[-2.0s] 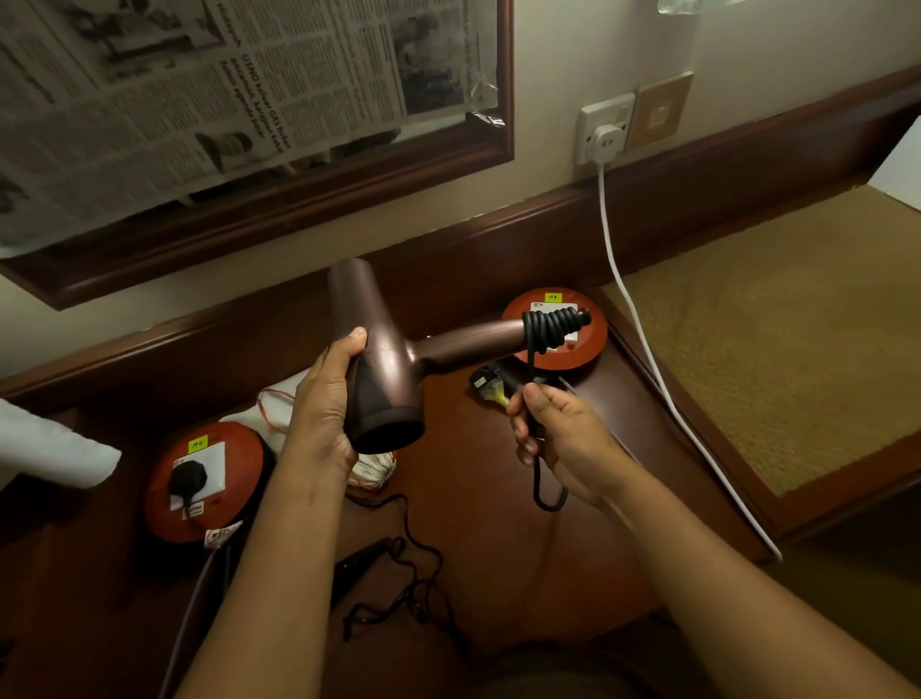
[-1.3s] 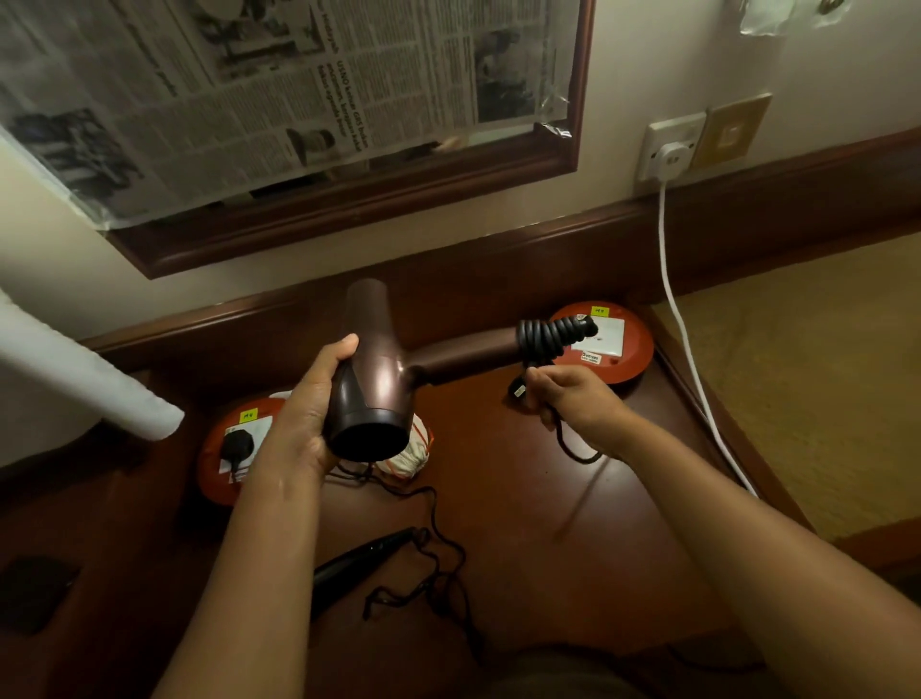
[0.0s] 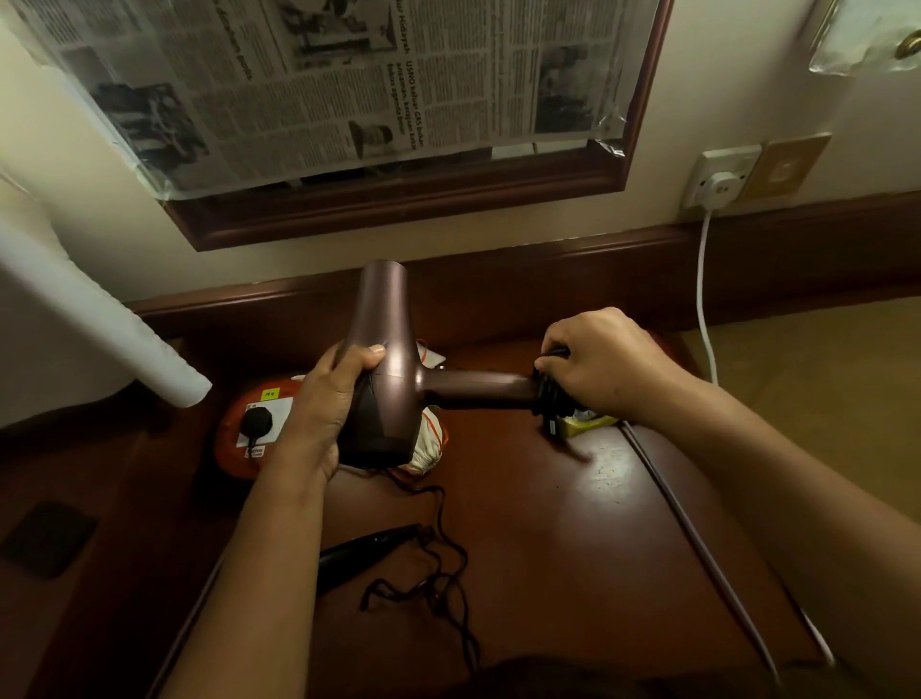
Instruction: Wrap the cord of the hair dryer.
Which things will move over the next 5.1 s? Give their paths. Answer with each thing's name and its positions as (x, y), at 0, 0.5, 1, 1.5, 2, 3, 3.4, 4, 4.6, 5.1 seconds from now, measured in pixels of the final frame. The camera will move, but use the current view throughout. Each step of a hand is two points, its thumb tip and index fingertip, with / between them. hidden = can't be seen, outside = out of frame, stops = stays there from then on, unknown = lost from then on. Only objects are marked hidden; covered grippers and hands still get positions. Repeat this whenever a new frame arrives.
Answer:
bronze hair dryer: (391, 378) (399, 381) (389, 394) (392, 401) (401, 406) (403, 394) (420, 397) (425, 382) (415, 378) (409, 376)
left hand: (385, 348)/(383, 344) (387, 353)/(373, 340) (375, 368)/(360, 352) (375, 371)/(368, 364) (384, 375)/(387, 384) (391, 359)/(405, 375) (423, 370)/(419, 363) (424, 351)/(414, 342) (402, 353)/(384, 346) (394, 347)/(392, 348)
right hand: (535, 351)/(543, 360) (543, 389)/(528, 368) (518, 411)/(520, 363) (519, 417)/(512, 391) (538, 415)/(523, 433) (553, 384)/(560, 394) (559, 366)/(558, 371) (554, 348)/(554, 359) (557, 388)/(540, 387) (540, 401)/(521, 431)

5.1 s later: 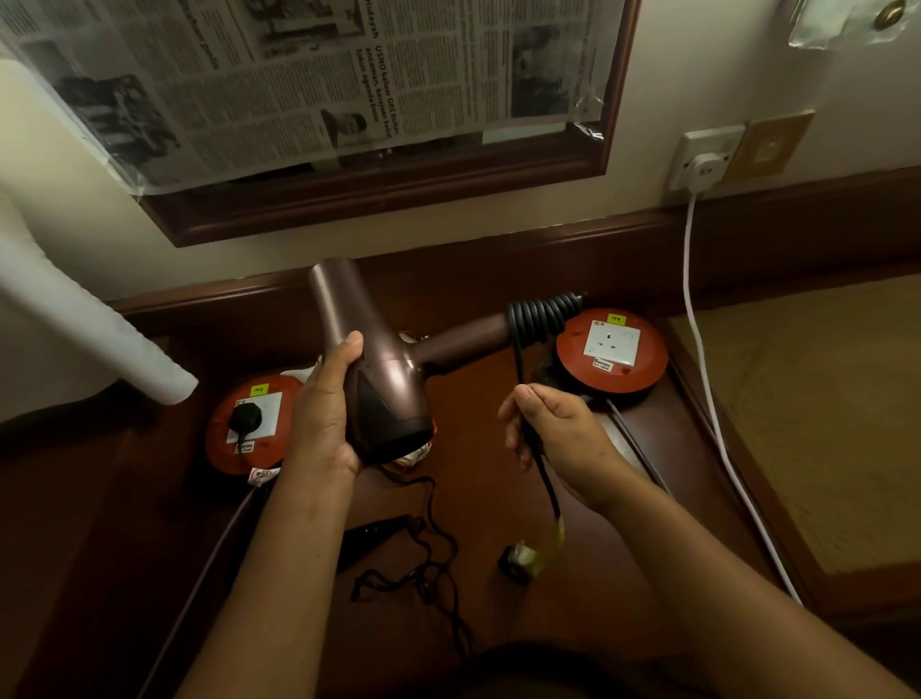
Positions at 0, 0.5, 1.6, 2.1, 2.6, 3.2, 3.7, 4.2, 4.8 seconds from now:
bronze hair dryer: (386, 366) (381, 374) (393, 385) (380, 366) (374, 369) (362, 370) (381, 381) (409, 389) (421, 391)
left hand: (366, 336)/(369, 338) (361, 343)/(381, 352) (392, 355)/(373, 345) (369, 343)/(349, 332) (358, 341)/(353, 342) (337, 339)/(366, 347) (377, 352)/(382, 358) (407, 360)/(393, 356) (414, 368)/(390, 363)
right hand: (516, 387)/(498, 418) (527, 384)/(515, 410) (526, 345)/(541, 354) (511, 394)/(492, 387) (498, 409)/(494, 450) (517, 396)/(535, 428) (534, 379)/(529, 386) (520, 364)/(529, 368) (528, 400)/(527, 383)

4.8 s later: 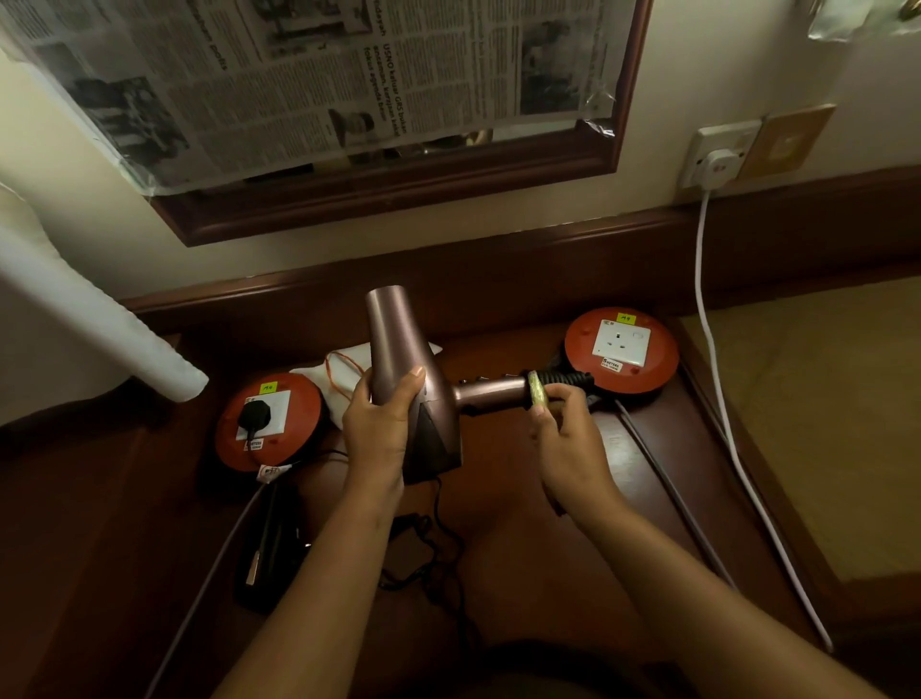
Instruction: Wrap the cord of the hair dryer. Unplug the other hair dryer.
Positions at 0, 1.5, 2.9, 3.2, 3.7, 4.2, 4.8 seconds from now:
bronze hair dryer: (427, 392) (437, 405) (507, 449) stops
left hand: (420, 369)/(397, 364) (431, 376)/(431, 388) (509, 420)/(483, 434) (513, 419)/(483, 421) (491, 433)/(468, 423) (446, 460)/(439, 448) (319, 497)/(313, 484)
right hand: (535, 402)/(534, 385) (539, 428)/(555, 366) (579, 472)/(595, 437) (581, 476)/(595, 442) (584, 461)/(598, 431) (544, 458)/(559, 438) (402, 464)/(418, 436)

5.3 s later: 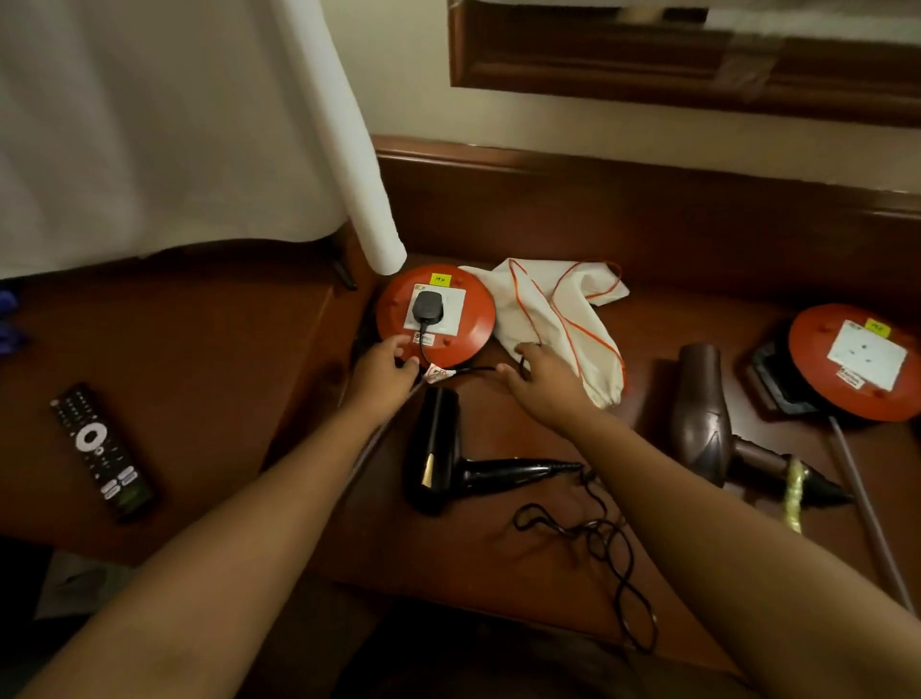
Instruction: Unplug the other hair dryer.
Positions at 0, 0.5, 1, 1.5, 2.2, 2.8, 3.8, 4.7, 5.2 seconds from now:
red round extension cord reel: (436, 314) (436, 314) (435, 314) (439, 334) (439, 335) (435, 334) (438, 338) (438, 336) (443, 347)
left hand: (415, 359)/(409, 340) (421, 318)/(414, 290) (426, 320)/(417, 286) (430, 342)/(424, 306) (430, 342)/(423, 307) (407, 335)/(411, 299) (413, 345)/(411, 304) (410, 350)/(406, 310) (461, 450)/(418, 422)
right hand: (500, 365)/(517, 350) (451, 320)/(468, 305) (452, 326)/(458, 294) (456, 348)/(459, 314) (454, 348)/(460, 313) (435, 332)/(452, 301) (414, 333)/(436, 317) (454, 341)/(476, 324) (624, 417)/(639, 410)

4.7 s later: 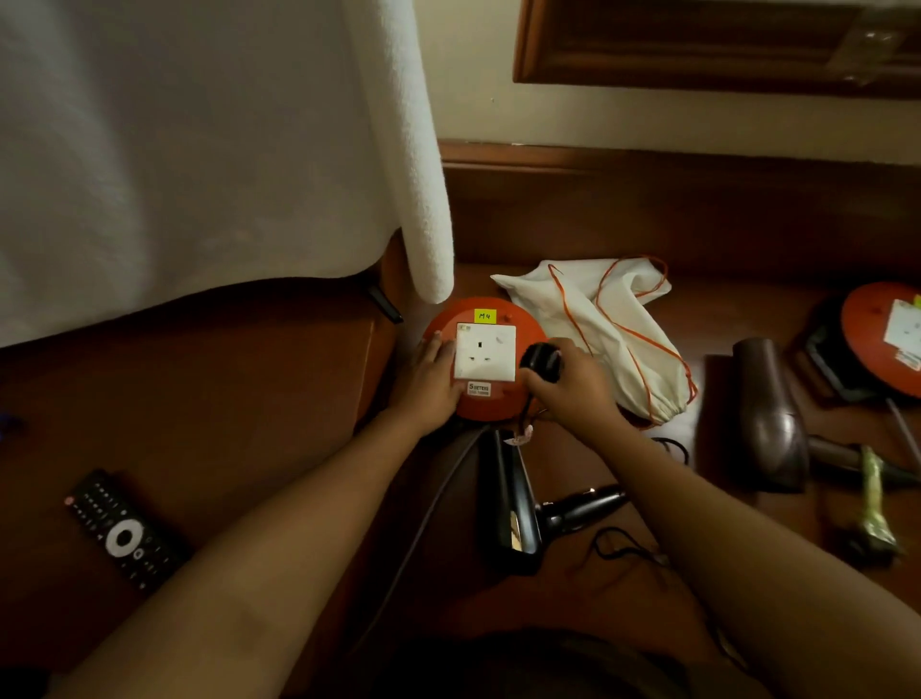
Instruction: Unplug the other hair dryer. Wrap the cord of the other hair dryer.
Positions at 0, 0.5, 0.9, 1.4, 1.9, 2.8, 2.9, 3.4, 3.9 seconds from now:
black hair dryer: (517, 509) (521, 516) (523, 523) (518, 523) (510, 523) (649, 313) (659, 310) (778, 360) outside
red round extension cord reel: (484, 356) (502, 373) stops
left hand: (462, 379)/(450, 333) (539, 486)/(479, 455) (537, 501)/(469, 467) (600, 546)/(595, 490) (589, 540)/(593, 491) (713, 346)/(751, 277) (721, 342)/(758, 269) (864, 333)/(883, 265) (920, 384)/outside
right hand: (522, 371)/(540, 347) (714, 434)/(725, 423) (750, 497)/(768, 477) (745, 490)/(755, 476) (694, 517)/(690, 484) (845, 496)/(870, 572) (863, 512)/(882, 562) outside outside

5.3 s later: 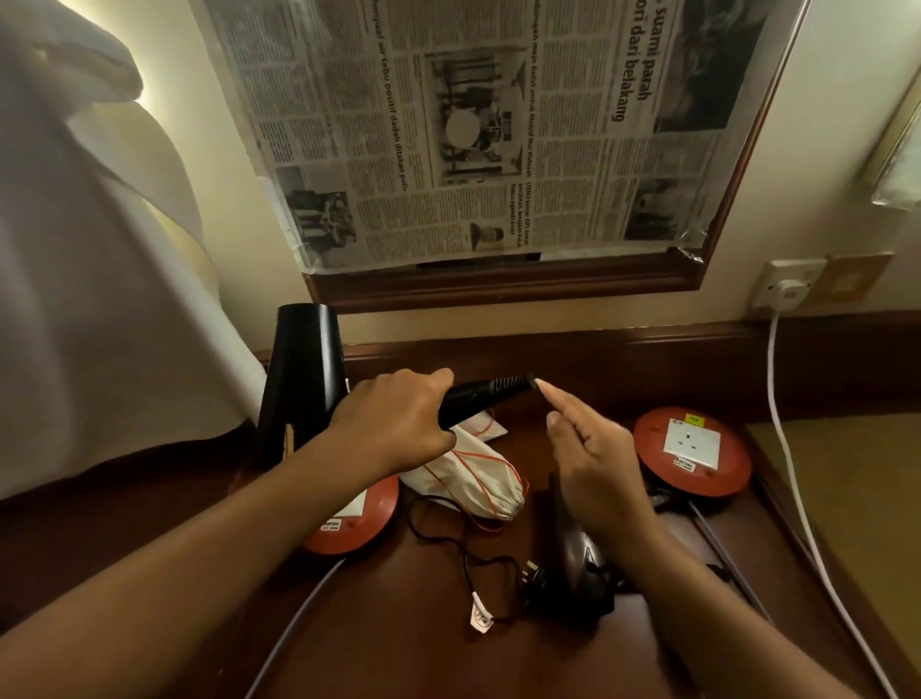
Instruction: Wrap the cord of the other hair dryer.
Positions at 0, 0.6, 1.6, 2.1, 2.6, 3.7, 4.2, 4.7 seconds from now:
black hair dryer: (307, 398) (308, 390) (295, 379) (287, 384) (275, 367) (286, 363) (283, 357) (292, 372)
left hand: (456, 424)/(452, 392) (454, 436)/(454, 406) (440, 441)/(445, 409) (439, 417)/(435, 387) (439, 400)/(435, 359) (438, 445)/(448, 407) (435, 433)/(445, 398) (441, 419)/(440, 391)
right hand: (551, 412)/(540, 374) (522, 433)/(496, 443) (528, 398)/(520, 398) (519, 431)/(509, 404) (513, 412)/(498, 453) (516, 382)/(508, 395) (525, 361)/(521, 366) (528, 393)/(509, 416)

